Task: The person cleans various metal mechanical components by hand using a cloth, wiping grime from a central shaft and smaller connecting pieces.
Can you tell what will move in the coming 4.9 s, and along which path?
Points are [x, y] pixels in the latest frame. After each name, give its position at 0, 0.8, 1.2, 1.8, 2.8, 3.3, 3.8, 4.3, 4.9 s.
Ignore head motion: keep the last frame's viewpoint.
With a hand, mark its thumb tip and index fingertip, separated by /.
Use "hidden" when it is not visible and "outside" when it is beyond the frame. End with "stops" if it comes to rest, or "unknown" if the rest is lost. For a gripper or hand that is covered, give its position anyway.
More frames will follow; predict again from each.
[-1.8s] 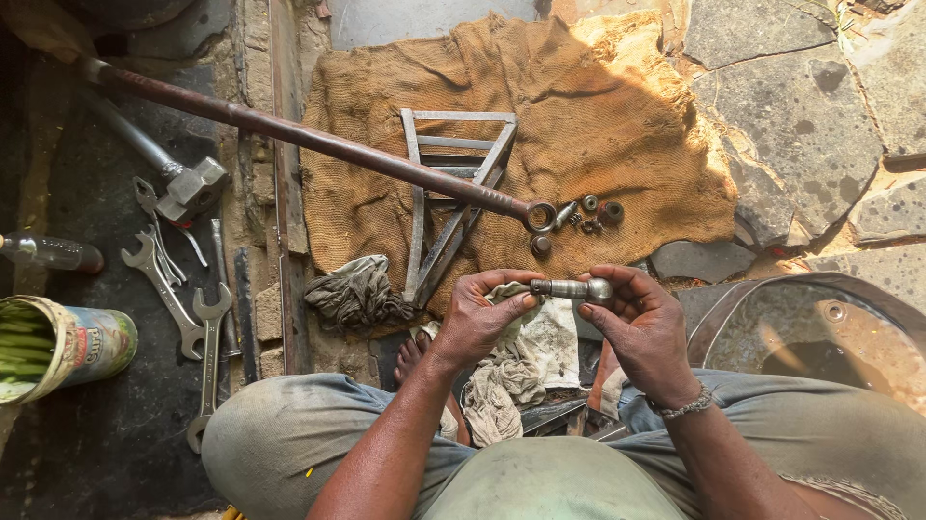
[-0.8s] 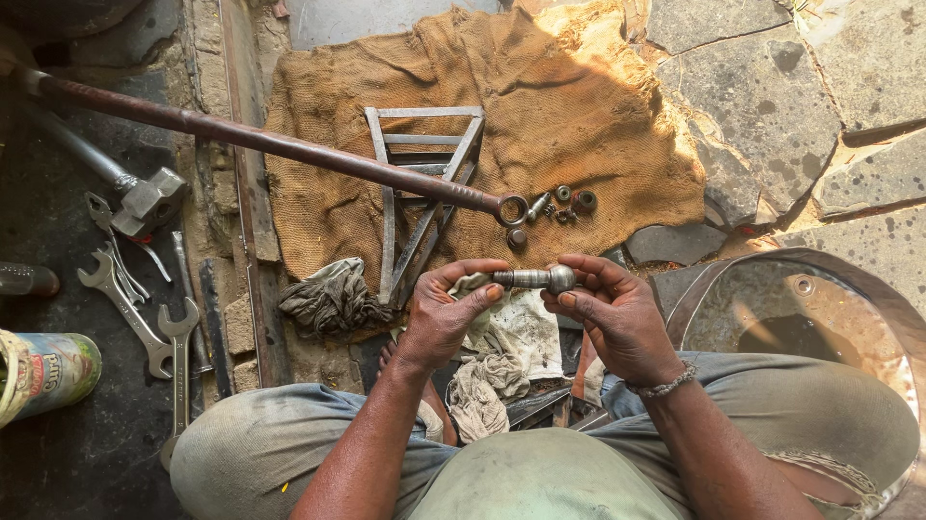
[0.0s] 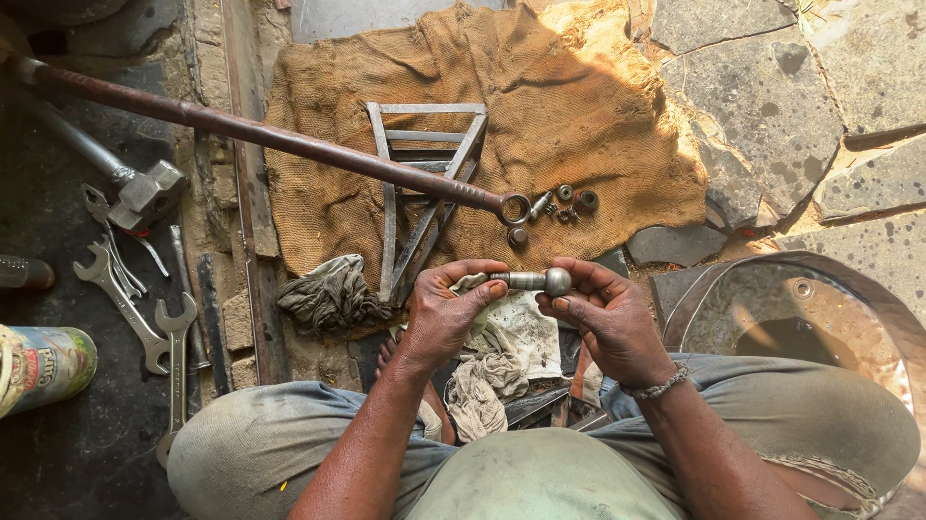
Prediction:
small off-white wiping rag: [477, 290] [482, 303] [480, 295] [484, 304] [486, 302] [488, 314] [482, 299] [483, 302] [492, 312]
left hand: [503, 288]/[504, 271] [504, 280]/[505, 301] [506, 293]/[509, 279] [505, 286]/[502, 290] [509, 300]/[510, 279] [504, 284]/[503, 292] [506, 292]/[503, 285] [511, 305]/[507, 285] [512, 315]/[515, 307]

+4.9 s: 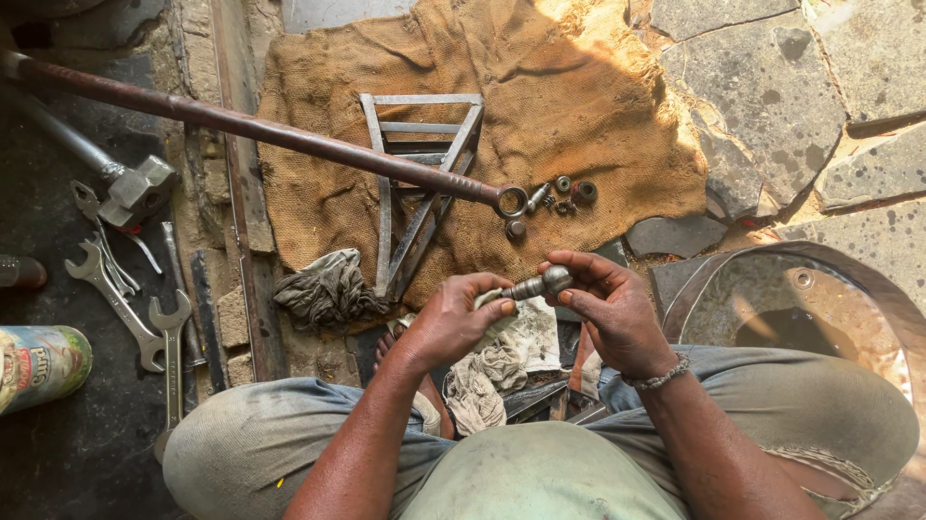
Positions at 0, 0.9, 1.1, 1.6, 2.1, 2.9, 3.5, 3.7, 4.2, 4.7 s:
steel ball stud pin: [537, 286] [523, 309] [524, 307] [537, 283] [525, 275] [519, 280] [533, 297] [531, 313] [536, 291] [530, 300]
small off-white wiping rag: [491, 303] [506, 338] [506, 338] [506, 324] [488, 299] [494, 301] [503, 311] stops
left hand: [511, 306]/[515, 298] [522, 305]/[521, 286] [524, 307]/[522, 288] [531, 316]/[528, 307] [505, 279]/[504, 263] [460, 254]/[499, 256] [499, 270]/[503, 275] [497, 271]/[499, 290] [502, 267]/[514, 274] [496, 265]/[495, 289]
right hand: [562, 296]/[552, 259] [531, 329]/[523, 276] [532, 327]/[523, 275] [544, 292]/[539, 258] [550, 293]/[539, 271] [531, 302]/[534, 267] [532, 295]/[535, 320] [543, 297]/[532, 332] [543, 298]/[532, 298] [530, 320]/[527, 297]

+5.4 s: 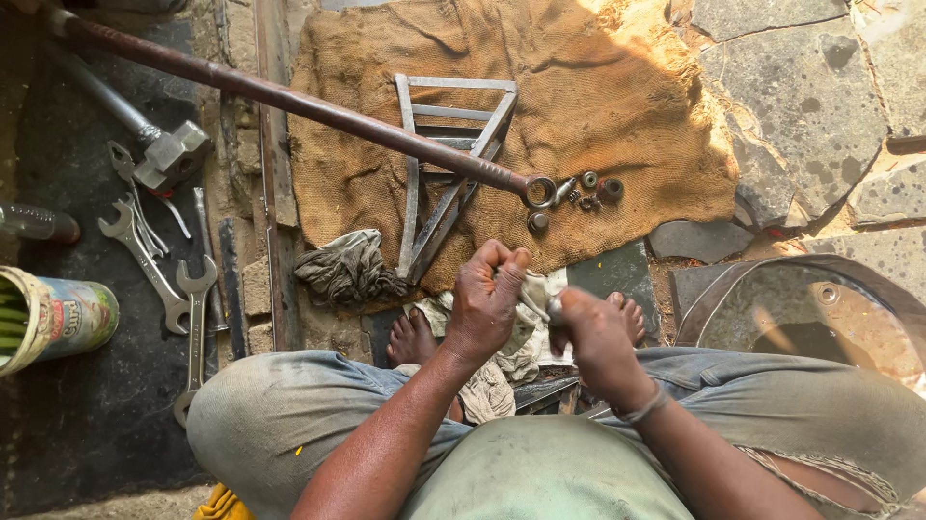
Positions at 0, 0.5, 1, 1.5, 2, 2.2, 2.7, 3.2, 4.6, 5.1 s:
steel ball stud pin: [547, 308] [549, 308] [557, 297] [559, 296] [554, 297] [555, 306] [552, 301] [558, 296] [545, 280] [537, 283]
small off-white wiping rag: [527, 311] [526, 309] [526, 306] [527, 304] [523, 307] [525, 313] [522, 312] [524, 309] [504, 289] [546, 337]
left hand: [523, 255]/[515, 280] [525, 257]/[519, 275] [524, 258]/[520, 270] [528, 259]/[521, 268] [522, 258]/[518, 270] [527, 265]/[519, 275] [523, 259]/[518, 271] [525, 257]/[521, 269] [487, 242]/[500, 242] [532, 269]/[548, 264]
right hand: [554, 300]/[545, 318] [562, 287]/[547, 316] [554, 298]/[550, 301] [551, 314]/[563, 288] [543, 311]/[559, 281] [557, 300]/[543, 301] [561, 289]/[536, 315] [550, 301]/[550, 296] [552, 304]/[562, 276] [552, 302]/[539, 295]

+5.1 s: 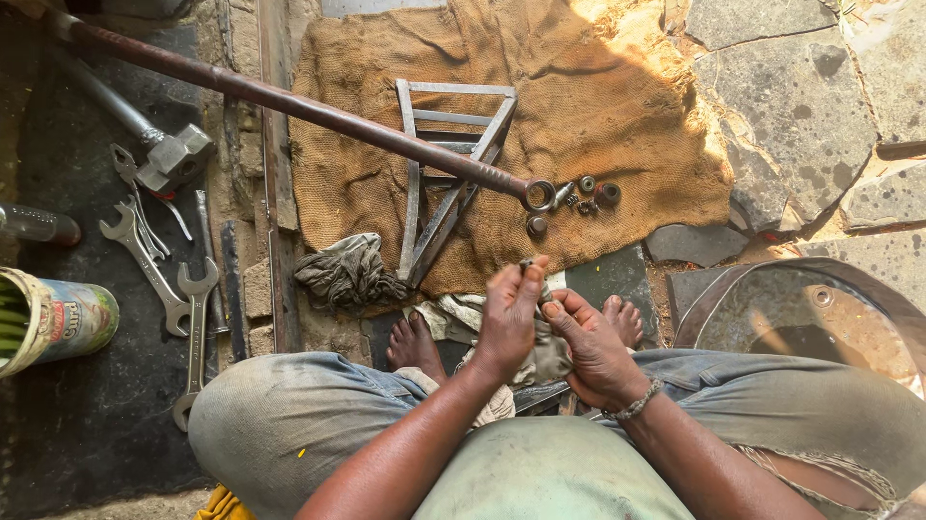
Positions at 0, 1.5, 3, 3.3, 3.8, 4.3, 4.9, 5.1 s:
steel ball stud pin: [537, 286] [546, 299] [554, 293] [551, 293] [547, 296] [547, 303] [546, 317] [548, 311]
small off-white wiping rag: [546, 339] [565, 334] [592, 283] [593, 296] [591, 307] [596, 313] [580, 338] [582, 349]
left hand: [532, 272]/[548, 268] [534, 279]/[545, 262] [573, 318]/[570, 282] [568, 316]/[564, 285] [563, 319]/[561, 285] [563, 325]/[572, 295] [543, 328]/[553, 308] [547, 322]/[552, 301]
right hand: [552, 305]/[539, 298] [558, 286]/[536, 299] [589, 270]/[575, 261] [589, 289]/[581, 276] [572, 309]/[569, 290] [574, 317]/[569, 301] [565, 318]/[568, 317] [555, 344]/[560, 344]

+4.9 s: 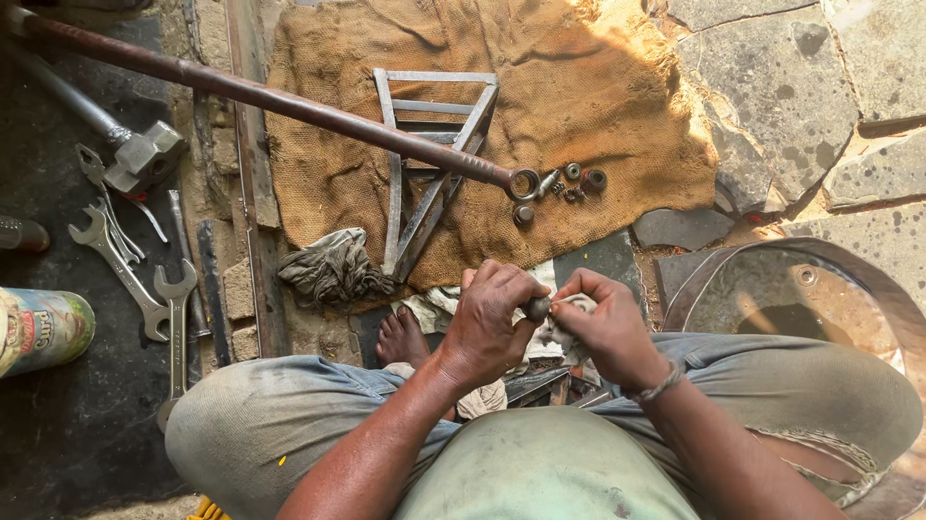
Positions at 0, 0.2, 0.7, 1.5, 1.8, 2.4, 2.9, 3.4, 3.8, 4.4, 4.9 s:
steel ball stud pin: [535, 306] [537, 300] [535, 296] [531, 296] [542, 279] [528, 277] [533, 286] [538, 289] [534, 289] [541, 269] [557, 257]
small off-white wiping rag: [570, 326] [573, 337] [585, 306] [556, 292] [572, 294] [560, 313] [571, 314] [583, 306] [556, 299] [560, 290] [581, 280]
left hand: [532, 318]/[542, 296] [536, 311]/[540, 290] [553, 319]/[553, 281] [552, 315]/[557, 290] [546, 294]/[550, 262] [522, 277]/[519, 255] [530, 293]/[538, 261] [517, 269]/[511, 291] [523, 268]/[518, 288] [569, 271]/[545, 261] [561, 247]/[557, 231]
right hand: [554, 307]/[557, 305] [545, 333]/[550, 332] [561, 300]/[557, 287] [546, 296]/[542, 272] [583, 259]/[563, 256] [552, 299]/[537, 277] [565, 304]/[553, 284] [569, 312]/[567, 277] [553, 314]/[550, 274] [547, 295]/[541, 286] [580, 255]/[572, 258]

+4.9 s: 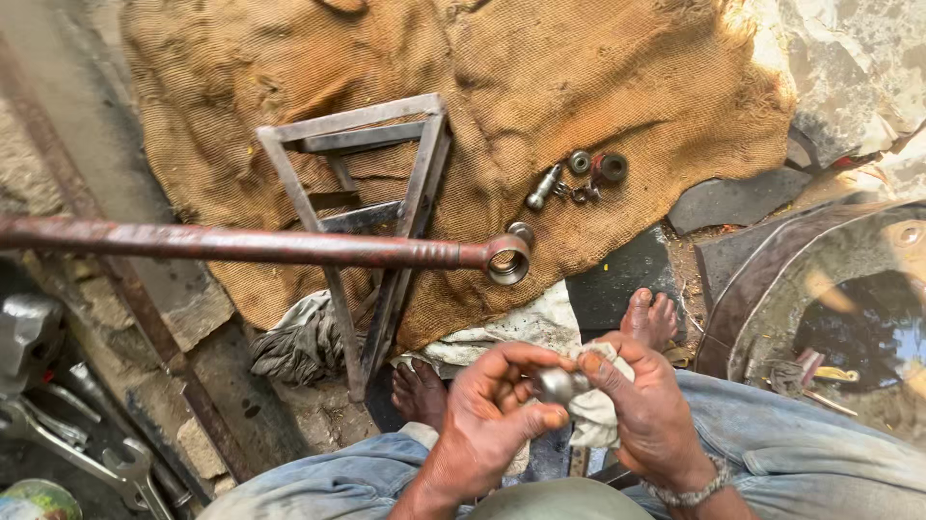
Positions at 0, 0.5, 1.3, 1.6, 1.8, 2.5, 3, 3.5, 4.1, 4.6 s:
steel ball stud pin: [560, 384] [595, 387] [541, 410] [525, 356] [526, 345] [520, 355] [475, 308] [483, 303] [496, 325] [494, 306]
small off-white wiping rag: [596, 397] [604, 361] [601, 445] [572, 405] [572, 378] [558, 407] [523, 343] [522, 333] [541, 358] hidden
left hand: [562, 406]/[555, 353] [607, 412]/[603, 374] [523, 460]/[527, 400] [508, 371]/[511, 323] [516, 355]/[519, 317] [521, 367]/[517, 322] [471, 315]/[455, 283] [464, 291]/[455, 267] [489, 323]/[485, 297] [467, 289]/[464, 276]
right hand: [592, 359]/[582, 355] [610, 324]/[593, 323] [590, 415]/[576, 375] [537, 395]/[539, 358] [544, 379]/[556, 352] [528, 400]/[531, 368] [496, 336]/[499, 309] [494, 323]/[493, 307] [513, 359]/[511, 334] [644, 325]/[652, 315]

